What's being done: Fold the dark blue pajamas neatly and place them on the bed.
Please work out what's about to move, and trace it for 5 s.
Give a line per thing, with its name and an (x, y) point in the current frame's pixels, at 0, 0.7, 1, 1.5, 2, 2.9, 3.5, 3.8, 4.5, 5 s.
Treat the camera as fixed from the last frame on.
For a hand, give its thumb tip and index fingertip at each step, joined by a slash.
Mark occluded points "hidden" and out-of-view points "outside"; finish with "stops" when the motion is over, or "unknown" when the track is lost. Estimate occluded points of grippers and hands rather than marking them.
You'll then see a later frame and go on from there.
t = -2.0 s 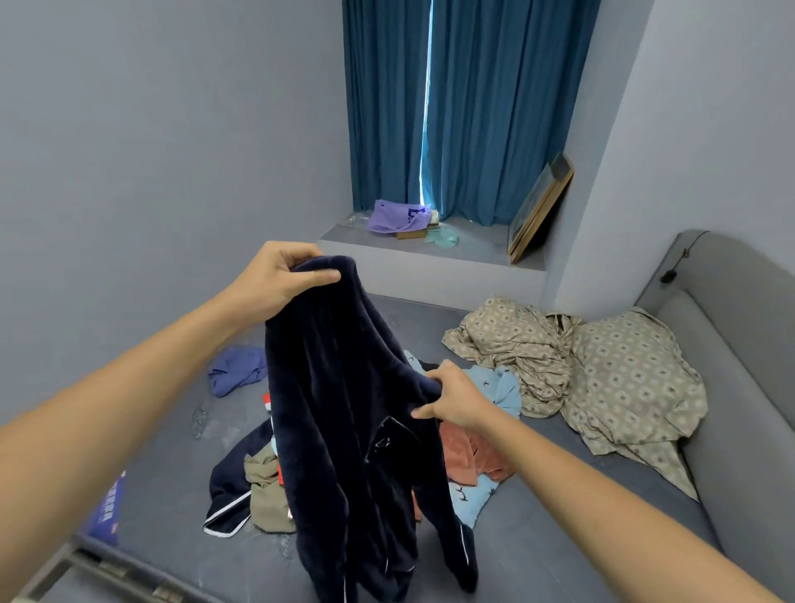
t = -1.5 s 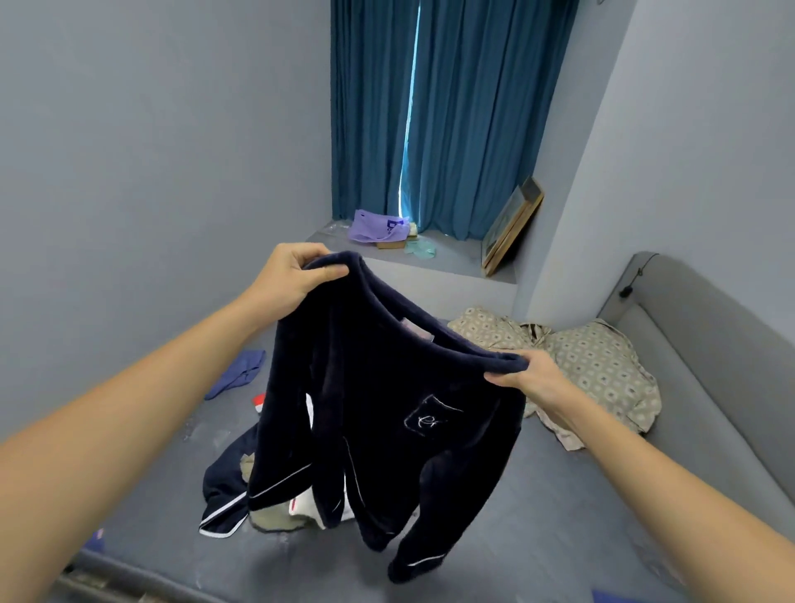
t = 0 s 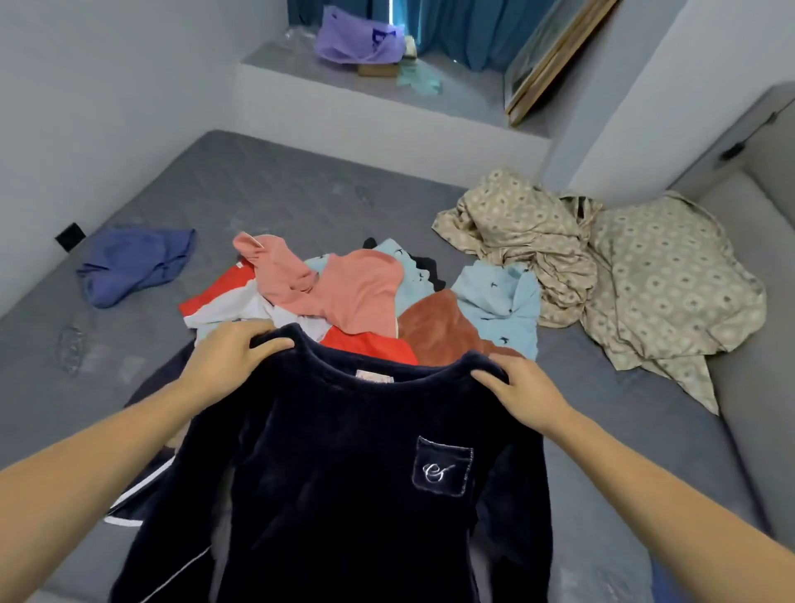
dark blue velvet pajama top: (354, 491) (378, 445) (378, 445) (374, 467) (413, 475) (459, 472) (460, 468) (434, 467) (359, 495) (314, 479)
left hand: (290, 336)/(267, 355) (381, 375)/(377, 352) (454, 425)/(449, 393) (523, 548)/(485, 534) (579, 545)/(573, 543) (639, 582)/(620, 538) (592, 521)/(600, 490) (566, 473)/(555, 458) (323, 421)/(320, 418) (165, 408)/(172, 405)
right hand: (472, 369)/(473, 380) (420, 373)/(421, 351) (489, 418)/(502, 390) (521, 509)/(514, 505) (577, 551)/(562, 535) (632, 517)/(632, 504) (610, 484)/(616, 480) (562, 437)/(572, 441) (367, 412)/(359, 405) (351, 404)/(355, 398)

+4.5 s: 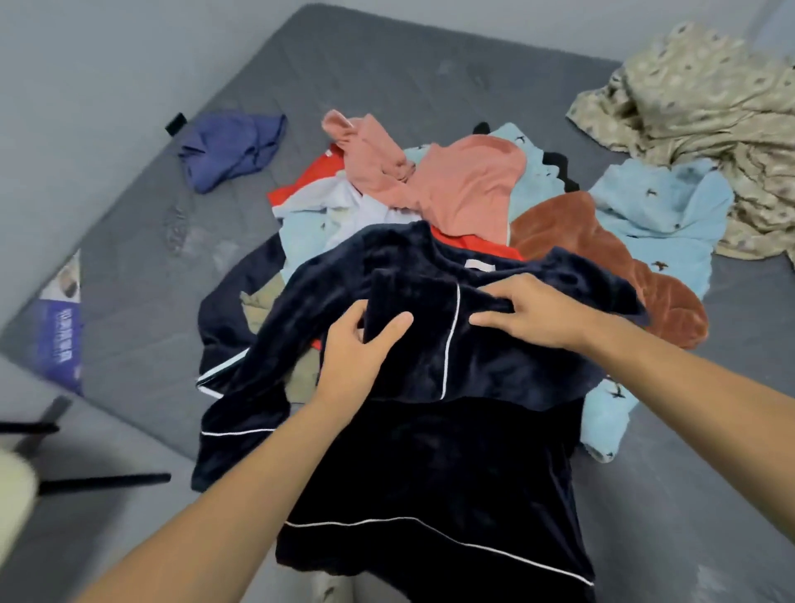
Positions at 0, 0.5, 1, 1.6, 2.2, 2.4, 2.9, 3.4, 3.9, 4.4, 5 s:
dark blue velvet pajama top: (447, 416) (392, 388) (377, 376) (373, 382) (334, 359) (300, 363) (336, 356) (347, 349) (339, 353) (346, 356) (370, 362)
left hand: (409, 316)/(404, 313) (232, 280)/(239, 277) (190, 287)/(193, 289) (220, 431)/(212, 422) (146, 391)/(128, 381) (98, 320)/(97, 308) (172, 350)/(174, 328) (235, 272)/(251, 279) (166, 277)/(173, 274) (140, 321)/(146, 321) (174, 316)/(174, 319)
right hand: (467, 317)/(455, 308) (443, 312)/(447, 306) (409, 270)/(425, 271) (218, 380)/(211, 359) (213, 355)/(213, 339) (190, 304)/(191, 290) (212, 320)/(218, 300) (253, 280)/(242, 267) (281, 283)/(297, 278) (254, 282)/(271, 284) (302, 268)/(319, 269)

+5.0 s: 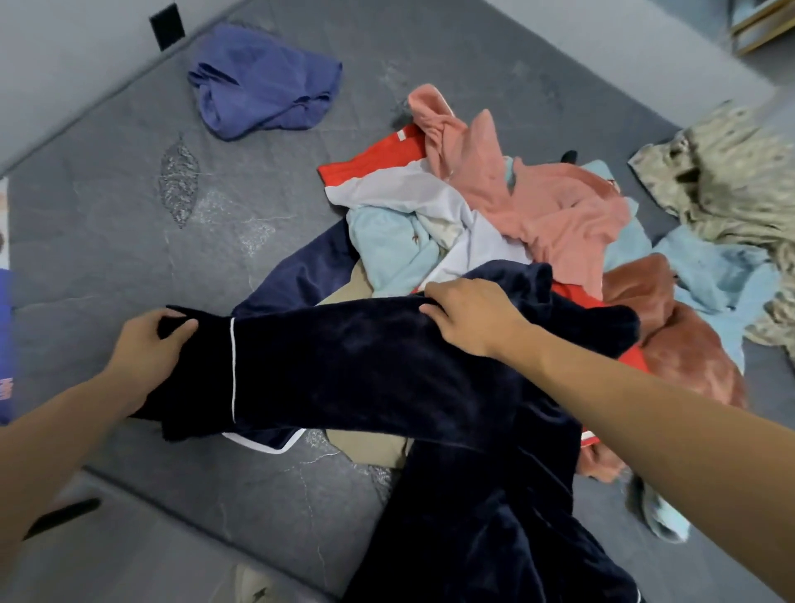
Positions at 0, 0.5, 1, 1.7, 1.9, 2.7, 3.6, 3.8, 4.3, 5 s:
dark blue velvet pajama top: (478, 429) (471, 425) (477, 426) (485, 451) (483, 441) (505, 488) (473, 472) (473, 481) (472, 483) (471, 490)
left hand: (194, 321)/(191, 325) (209, 324)/(199, 313) (281, 305)/(266, 311) (490, 376)/(499, 333) (499, 489)/(512, 448) outside outside outside outside (445, 437)/(423, 440)
right hand: (423, 302)/(436, 304) (406, 301)/(430, 302) (427, 284)/(446, 285) (516, 432)/(532, 393) (511, 514)/(525, 471) outside outside outside outside (519, 587)/(529, 586)

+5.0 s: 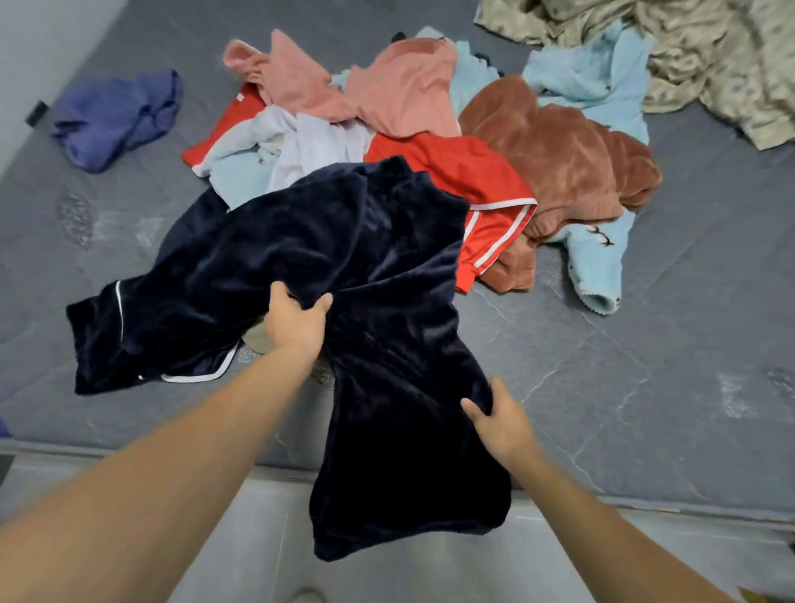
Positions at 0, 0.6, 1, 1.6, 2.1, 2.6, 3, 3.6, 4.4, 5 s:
dark blue velvet pajama top: (373, 329) (367, 305) (369, 273) (349, 279) (317, 280) (286, 276) (303, 278) (357, 290) (341, 286) (379, 303)
left hand: (325, 293)/(299, 299) (378, 196)/(349, 177) (320, 162)/(312, 163) (191, 268)/(172, 243) (97, 316)/(91, 334) (80, 294)/(76, 289) (179, 255)/(198, 243) (270, 276)/(259, 238) (218, 227)/(207, 228) (350, 215)/(369, 186)
right hand: (464, 399)/(473, 394) (409, 206)/(428, 181) (400, 159)/(404, 139) (293, 223)/(290, 181) (213, 277)/(211, 244) (159, 288)/(177, 259) (165, 240)/(191, 244) (281, 246)/(257, 201) (229, 229)/(259, 214) (381, 212)/(382, 208)

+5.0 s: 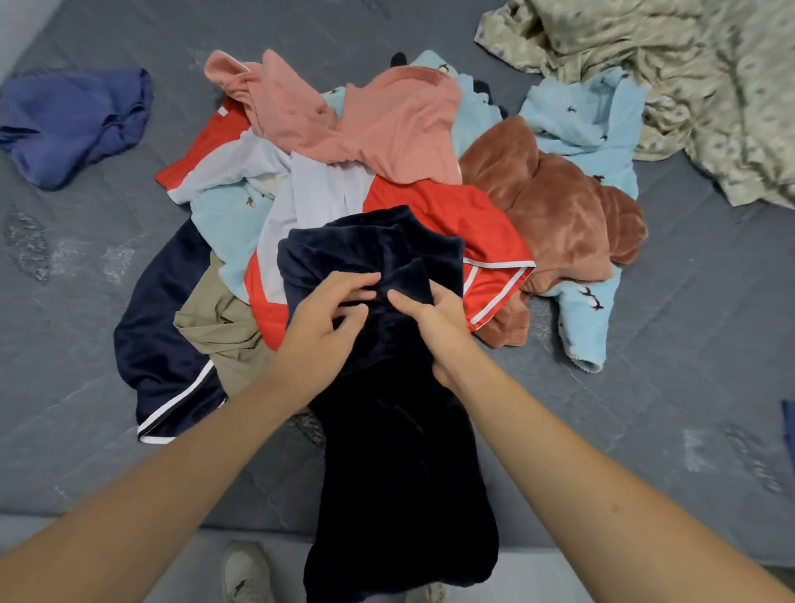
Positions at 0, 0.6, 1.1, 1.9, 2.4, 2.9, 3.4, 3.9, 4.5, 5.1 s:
dark blue velvet pajama top: (388, 398) (409, 389) (398, 389) (394, 399) (406, 455) (411, 481) (429, 442) (429, 353) (401, 344) (424, 350)
left hand: (361, 307)/(382, 277) (408, 344)/(421, 273) (386, 352)/(386, 276) (379, 531)/(341, 500) (365, 594)/(351, 566) outside (341, 513)/(340, 489) (361, 266)/(346, 252) (390, 336)/(332, 281) (394, 330)/(376, 315)
right hand: (390, 295)/(390, 286) (429, 301)/(453, 254) (419, 316)/(423, 277) (441, 510)/(463, 478) (466, 554)/(472, 534) outside/(499, 594) (555, 515)/(545, 500) (522, 298)/(531, 267) (450, 335)/(481, 302) (480, 330)/(476, 318)

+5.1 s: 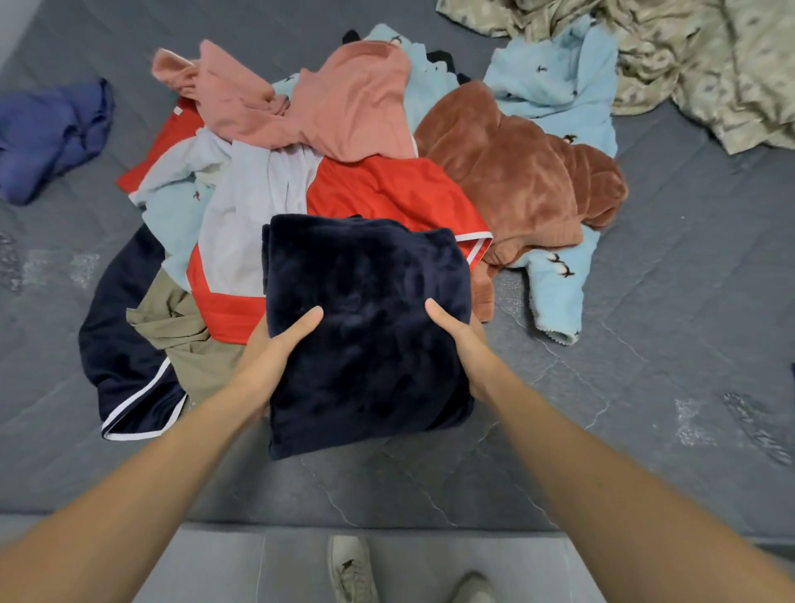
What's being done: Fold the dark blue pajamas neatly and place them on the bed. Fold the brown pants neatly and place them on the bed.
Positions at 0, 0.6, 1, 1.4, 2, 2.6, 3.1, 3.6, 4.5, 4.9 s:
dark blue velvet pajama top: (368, 329) (702, 377) (782, 414) (767, 397) (755, 381) stops
brown fleece pants: (515, 180) (515, 180) (515, 180) (515, 180) (515, 180) (515, 180) (515, 180) (515, 180) (528, 166) (527, 174)
left hand: (323, 308)/(313, 297) (685, 362)/(638, 342) (781, 394)/(717, 375) (763, 365)/(706, 350) (771, 393)/(771, 349) (728, 357)/(725, 307) (532, 211)/(515, 155) (489, 247)/(533, 199) (510, 306)/(508, 267) (472, 308)/(480, 294)
right hand: (421, 304)/(426, 294) (790, 362)/(785, 341) outside outside (778, 384)/(791, 343) (790, 375)/outside (547, 208)/(573, 158) (521, 245)/(556, 187) (584, 225)/(593, 201) (609, 236)/(585, 216)

